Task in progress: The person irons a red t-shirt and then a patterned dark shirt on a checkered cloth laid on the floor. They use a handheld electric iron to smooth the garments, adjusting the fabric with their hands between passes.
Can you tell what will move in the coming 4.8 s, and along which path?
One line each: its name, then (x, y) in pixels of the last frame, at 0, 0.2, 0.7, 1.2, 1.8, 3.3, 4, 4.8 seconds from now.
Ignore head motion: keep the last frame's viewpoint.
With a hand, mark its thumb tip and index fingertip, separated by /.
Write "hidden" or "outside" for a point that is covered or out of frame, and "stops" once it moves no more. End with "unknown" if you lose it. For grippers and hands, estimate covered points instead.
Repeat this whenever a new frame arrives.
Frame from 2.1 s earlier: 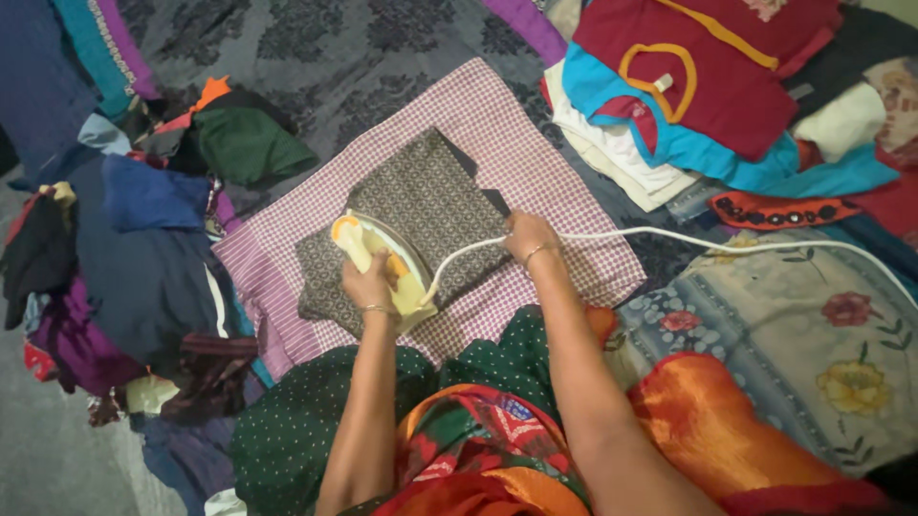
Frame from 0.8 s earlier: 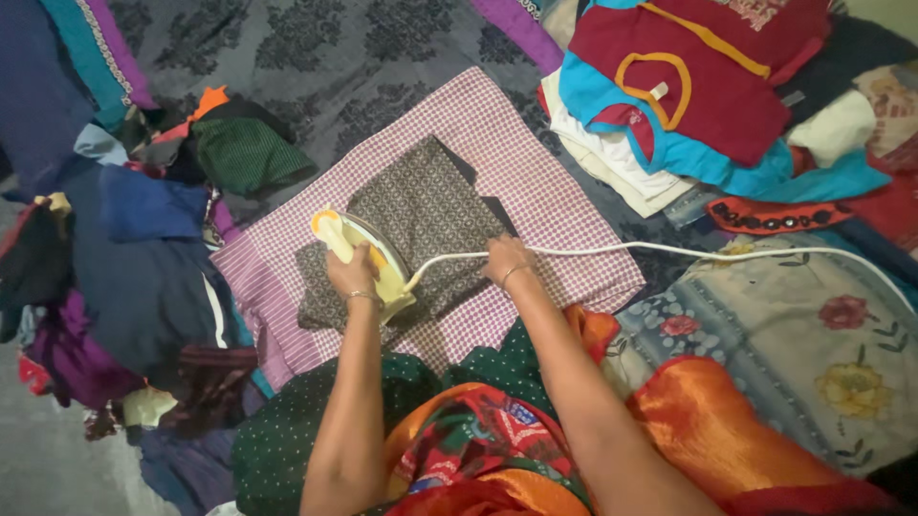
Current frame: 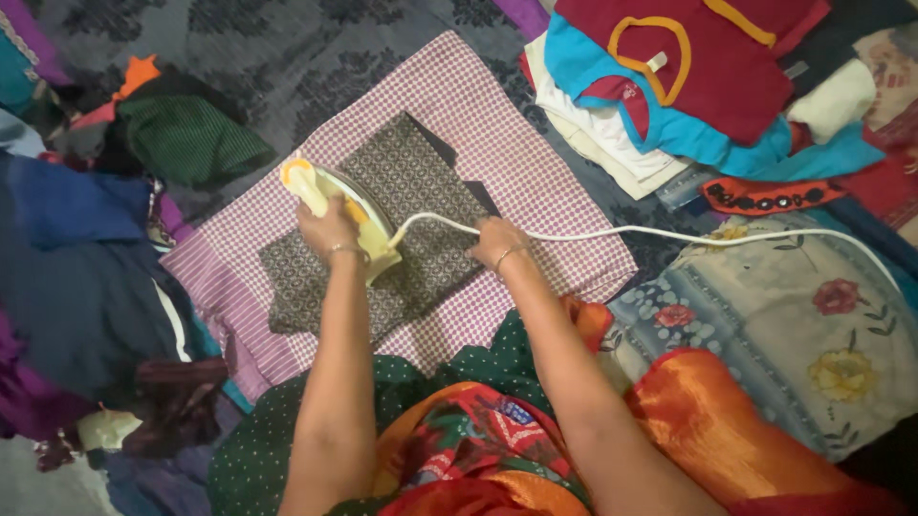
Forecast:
cream and yellow electric iron: (344, 222) (337, 202) (343, 218) (384, 232) (384, 186) (364, 194) (395, 173) (435, 191)
left hand: (338, 196)/(322, 199) (332, 172)/(306, 169) (341, 188)/(327, 189) (385, 208)/(371, 210) (388, 164)/(359, 153) (348, 279)/(303, 261) (346, 275)/(300, 257) (345, 264)/(299, 247)
right hand: (470, 254)/(479, 234) (470, 254)/(480, 232) (472, 255)/(482, 235) (489, 243)/(500, 235) (491, 238)/(501, 225) (351, 175)/(368, 147) (384, 154)/(404, 129) (425, 176)/(441, 152)

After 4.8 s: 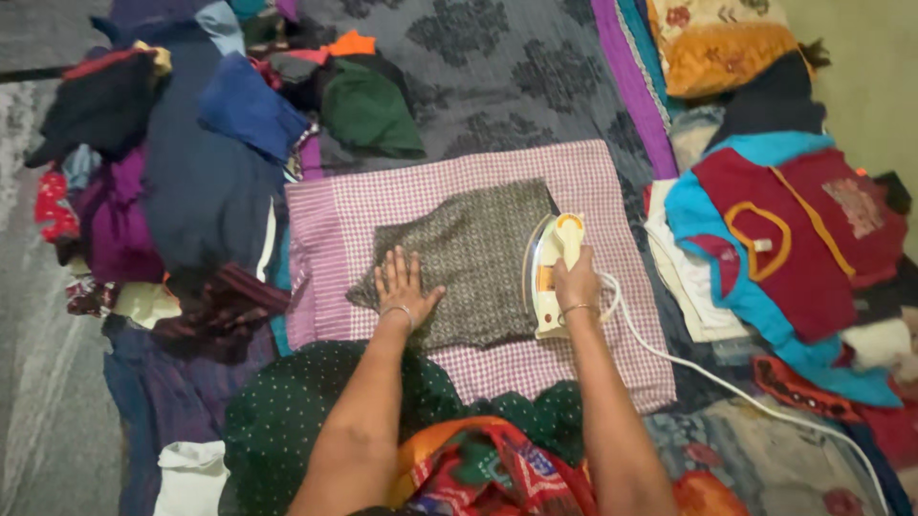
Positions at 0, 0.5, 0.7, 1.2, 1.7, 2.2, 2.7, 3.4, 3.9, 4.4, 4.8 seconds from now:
cream and yellow electric iron: (559, 275) (581, 308) (606, 330) (616, 335) (633, 352) stops
dark patterned vest with beige trim: (466, 267) (466, 267) (466, 267) (466, 267) (462, 251) (461, 256) (406, 270) (525, 266) (497, 256) (495, 251) (490, 250)
left hand: (443, 288)/(412, 253) (447, 300)/(430, 269) (466, 346)/(451, 307) (406, 308)/(368, 279) (389, 279)/(365, 279) (382, 264)/(371, 251) (312, 248)/(298, 225) (597, 200)/(570, 159) (410, 324)/(401, 309) (403, 292)/(393, 281) (416, 257)/(398, 265)
right hand: (559, 260)/(578, 251) (585, 305)/(591, 284) (609, 335)/(609, 302) (630, 307)/(651, 289) (465, 341)/(481, 289) (474, 340)/(485, 296) (449, 347)/(436, 308) (556, 311)/(547, 313) (542, 319)/(533, 320) (512, 320)/(505, 325) (503, 321)/(495, 329)

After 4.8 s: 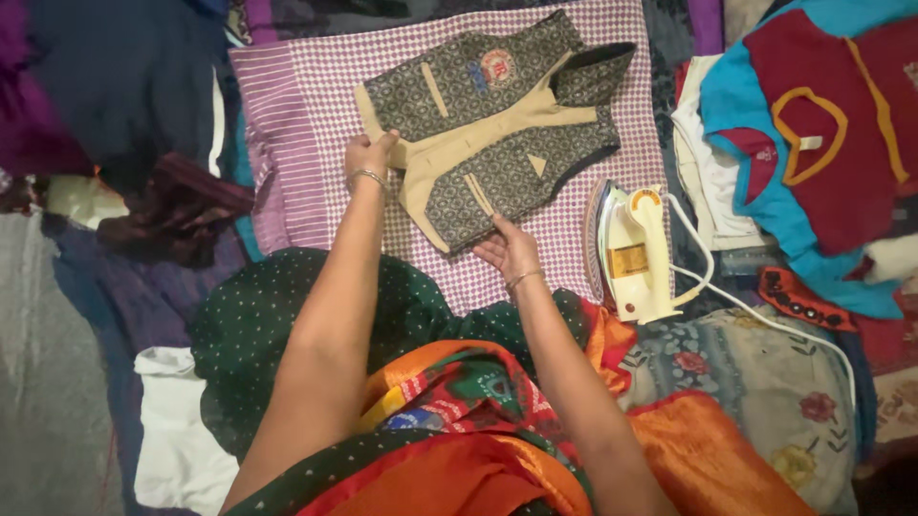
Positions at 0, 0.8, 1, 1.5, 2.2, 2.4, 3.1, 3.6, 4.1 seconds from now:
cream and yellow electric iron: (634, 254) (634, 254) (634, 254) (642, 264) (589, 207) (528, 204) (512, 167) (570, 191) (594, 163)
dark patterned vest with beige trim: (488, 132) (462, 167) (464, 181) stops
left hand: (395, 137)/(374, 145) (356, 160)/(330, 142) (384, 218)/(360, 191) (440, 242)/(423, 207) (442, 219)/(415, 182) (446, 217)/(418, 177) (448, 217)/(422, 180) stops
right hand: (499, 216)/(488, 223) (422, 270)/(419, 272) (501, 234)/(506, 230) (638, 237)/(653, 240) (598, 189)/(599, 192) (534, 183)/(535, 191) (509, 134)/(519, 135) (579, 170)/(586, 180) (602, 133)/(609, 146)

